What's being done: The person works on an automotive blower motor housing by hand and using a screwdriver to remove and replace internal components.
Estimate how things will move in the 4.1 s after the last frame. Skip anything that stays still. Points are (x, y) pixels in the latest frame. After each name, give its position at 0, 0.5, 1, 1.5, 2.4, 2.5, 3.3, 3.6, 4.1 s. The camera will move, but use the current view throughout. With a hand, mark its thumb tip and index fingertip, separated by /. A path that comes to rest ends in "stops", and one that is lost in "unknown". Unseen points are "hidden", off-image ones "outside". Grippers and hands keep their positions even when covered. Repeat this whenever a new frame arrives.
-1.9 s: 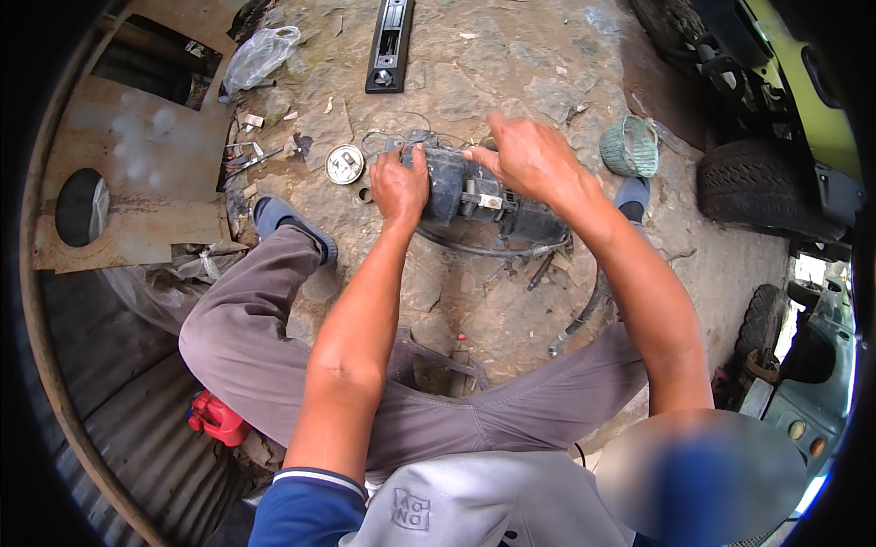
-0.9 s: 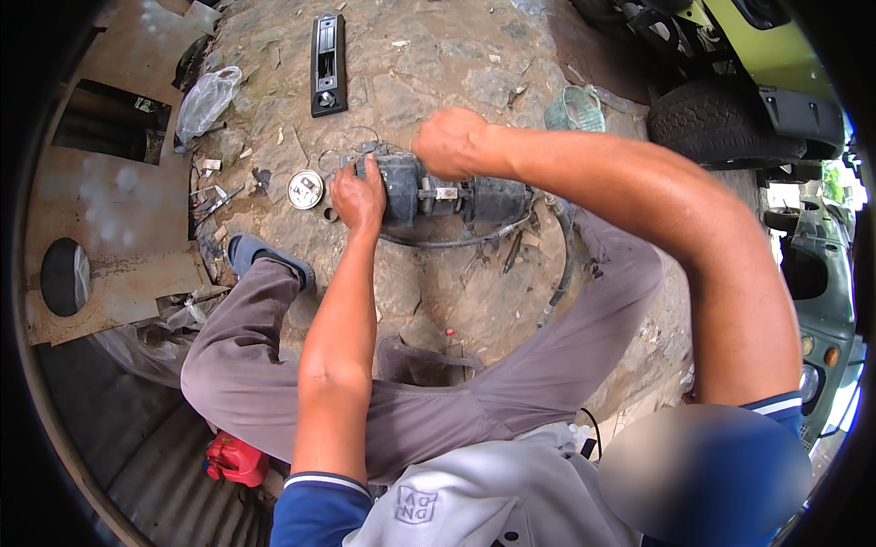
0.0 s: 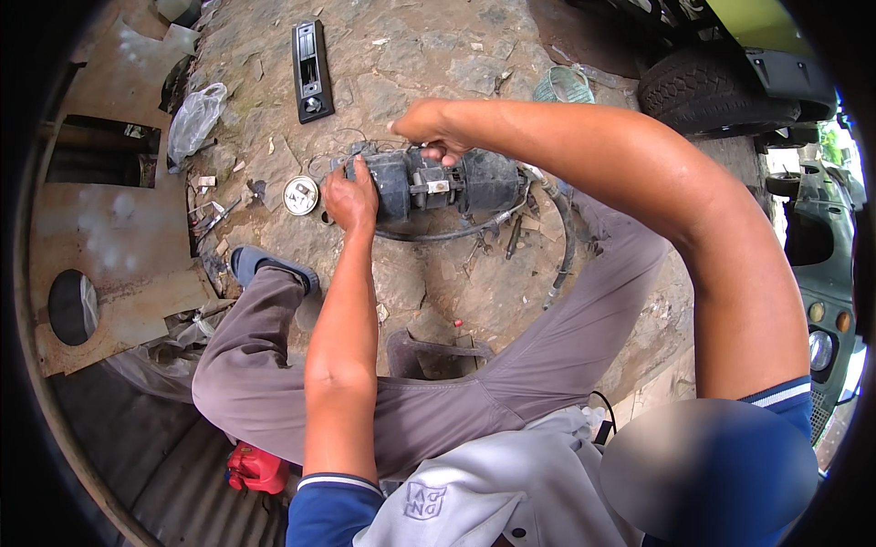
right hand: (401, 136)/(413, 145) (401, 150)/(416, 157) (398, 134)/(412, 150) (404, 139)/(420, 142) (407, 139)/(406, 129) (406, 139)/(406, 128) (406, 144)/(413, 134) (385, 159)/(401, 140) (411, 141)/(408, 128)

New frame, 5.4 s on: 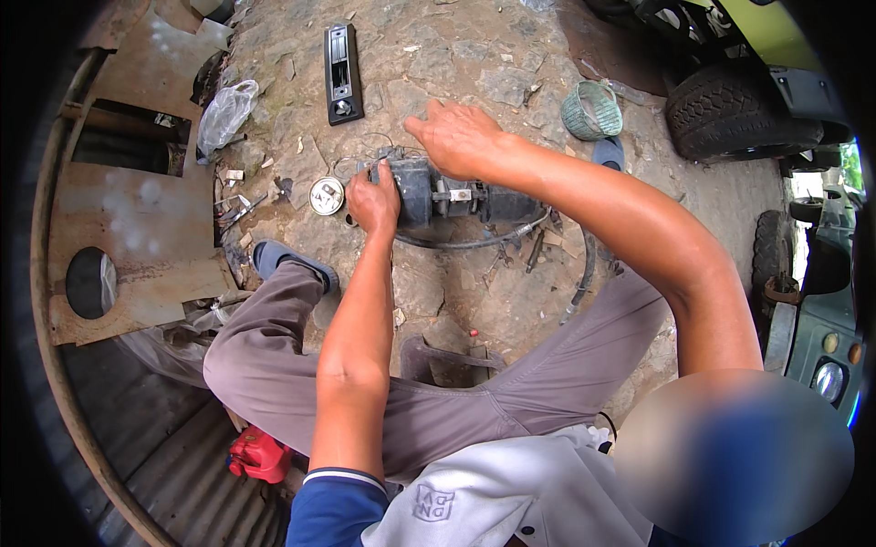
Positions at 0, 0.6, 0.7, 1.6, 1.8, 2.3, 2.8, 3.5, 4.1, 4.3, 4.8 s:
yellow and black screwdriver: hidden hidden hidden (432, 127) (431, 125) (449, 121) (428, 96) (399, 83) (382, 139) (380, 143) (378, 146)
small metal screw: hidden hidden hidden hidden hidden hidden hidden (307, 105) (294, 126) (297, 134) (291, 140)
left hand: (385, 162)/(365, 170) (385, 162)/(369, 170) (386, 160)/(367, 168) (384, 160)/(364, 169) (383, 162)/(367, 170) (383, 163)/(370, 170) (388, 164)/(371, 168) (396, 146)/(388, 148) (374, 157)/(382, 153) (364, 161)/(372, 154) (280, 147)/(292, 140)
right hand: (424, 145)/(426, 128) (426, 139)/(434, 128) (417, 133)/(428, 116) (428, 133)/(431, 114) (437, 139)/(436, 119) (453, 129)/(449, 110) (438, 90)/(443, 74) (446, 72)/(443, 65) (429, 140)/(419, 141) (429, 141)/(419, 144) (425, 143)/(415, 148)

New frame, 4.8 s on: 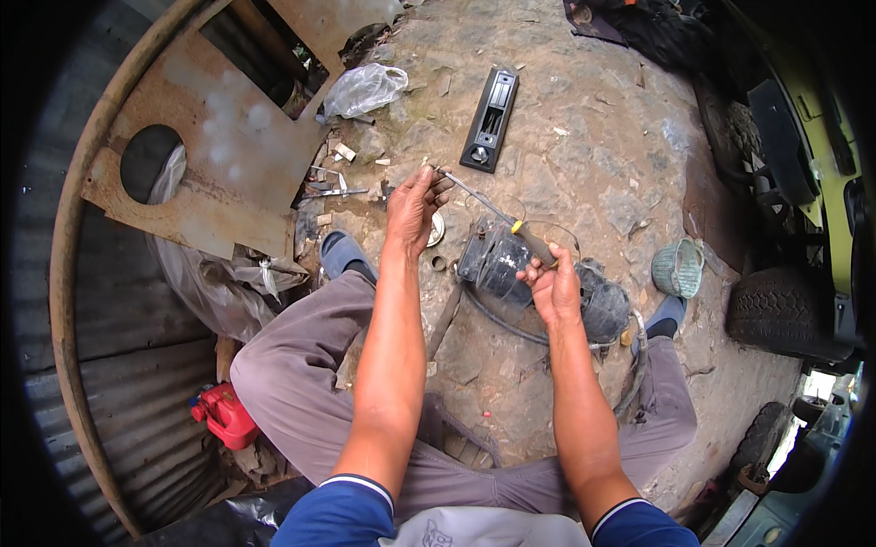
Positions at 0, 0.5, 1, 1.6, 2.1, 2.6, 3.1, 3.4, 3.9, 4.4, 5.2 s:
yellow and black screwdriver: (512, 223) (510, 224) (504, 237) (507, 236) (513, 224) (648, 280) (611, 286) (612, 283) (610, 285) (603, 289) (602, 283)
left hand: (425, 170)/(437, 169) (418, 218)/(416, 223) (421, 229)/(415, 233) (393, 231)/(396, 233) (500, 223)/(488, 226) (498, 233)/(482, 235) (499, 233)/(483, 238) (504, 233)/(489, 238) stops
right hand: (555, 246)/(542, 244) (553, 249)/(540, 241) (549, 261)/(538, 252) (550, 262)/(539, 253) (550, 255)/(539, 249) (666, 289)/(665, 286) (622, 287)/(629, 288) (625, 281)/(633, 282) (623, 285)/(632, 280) (609, 301)/(617, 283) (610, 286)/(622, 276)

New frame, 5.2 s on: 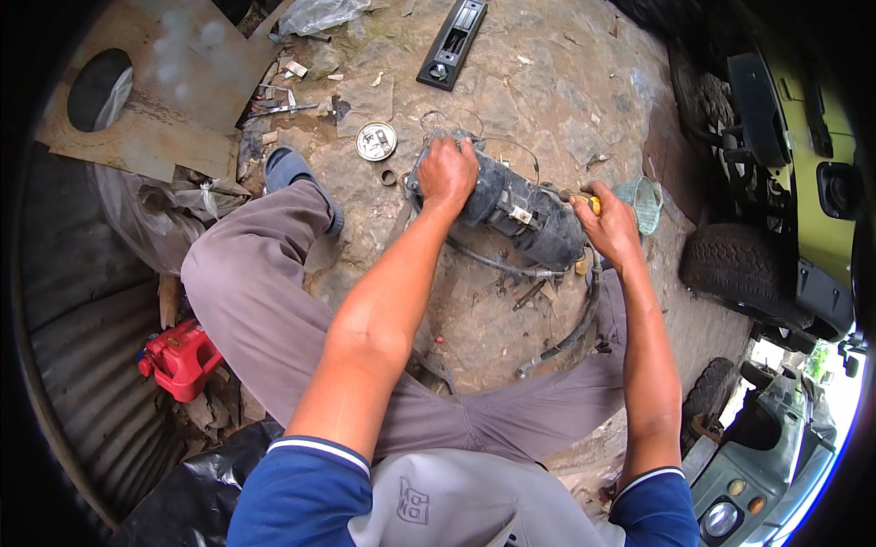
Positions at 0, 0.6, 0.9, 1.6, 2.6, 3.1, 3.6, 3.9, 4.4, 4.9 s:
yellow and black screwdriver: (568, 197) (564, 204) (570, 190) (572, 173) (583, 199) (578, 207) (574, 189) (571, 191) (564, 186) (569, 178)
right hand: (577, 199)/(588, 193) (581, 219)/(590, 214) (579, 167)/(595, 187) (576, 178)/(594, 201) (587, 195)/(599, 211) (584, 198)/(588, 212) (586, 177)/(577, 196) (581, 202)/(581, 185) (565, 190)/(580, 177) (572, 180)/(587, 169)

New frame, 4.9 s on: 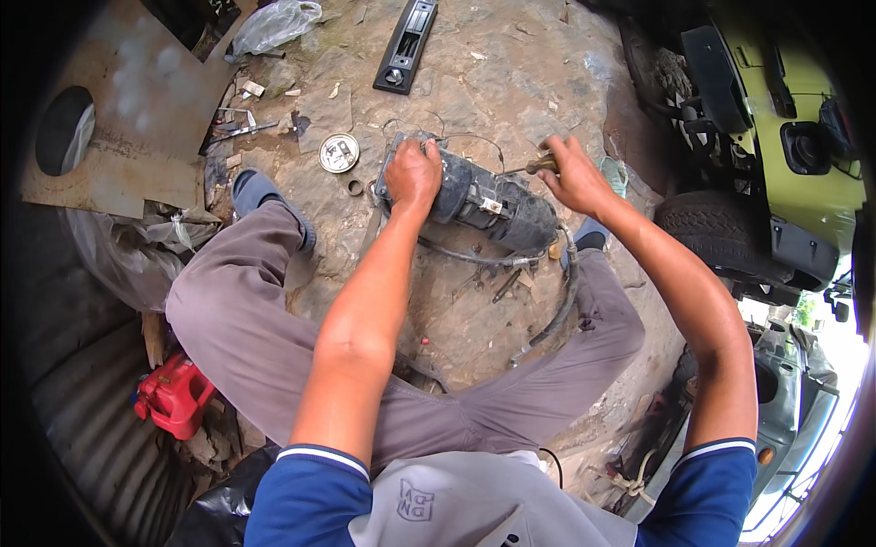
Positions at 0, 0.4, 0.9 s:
right hand: (537, 168)/(550, 156) (541, 184)/(543, 169) (543, 188)/(548, 193)

